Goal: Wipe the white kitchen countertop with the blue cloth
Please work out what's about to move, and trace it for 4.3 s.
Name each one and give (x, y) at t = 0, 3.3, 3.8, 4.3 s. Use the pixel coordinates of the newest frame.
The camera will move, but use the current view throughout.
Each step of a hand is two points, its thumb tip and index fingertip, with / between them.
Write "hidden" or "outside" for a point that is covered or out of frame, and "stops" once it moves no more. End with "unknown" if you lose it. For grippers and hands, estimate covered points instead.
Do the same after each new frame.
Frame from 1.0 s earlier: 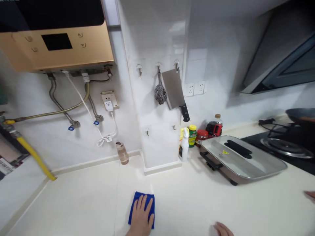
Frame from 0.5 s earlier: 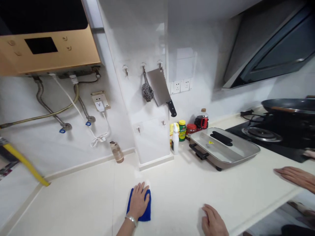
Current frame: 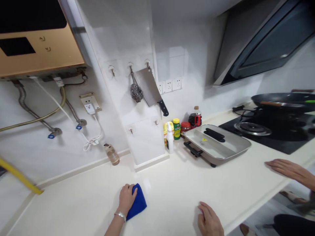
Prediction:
blue cloth: (134, 202) hidden (155, 210) (170, 222)

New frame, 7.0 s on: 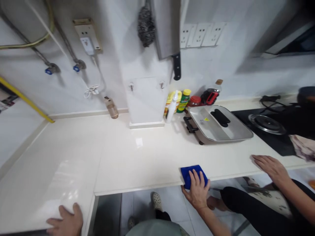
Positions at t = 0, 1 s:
blue cloth: (193, 176) (111, 191)
right hand: (184, 183)/(190, 171) (111, 197)/(101, 192)

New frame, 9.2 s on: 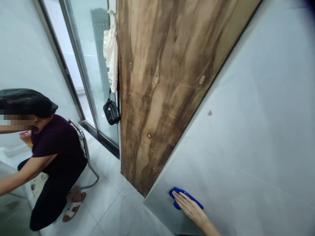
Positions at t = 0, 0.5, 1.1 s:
blue cloth: (185, 199) outside (284, 232)
right hand: (186, 208)/(174, 199) outside (260, 223)/outside

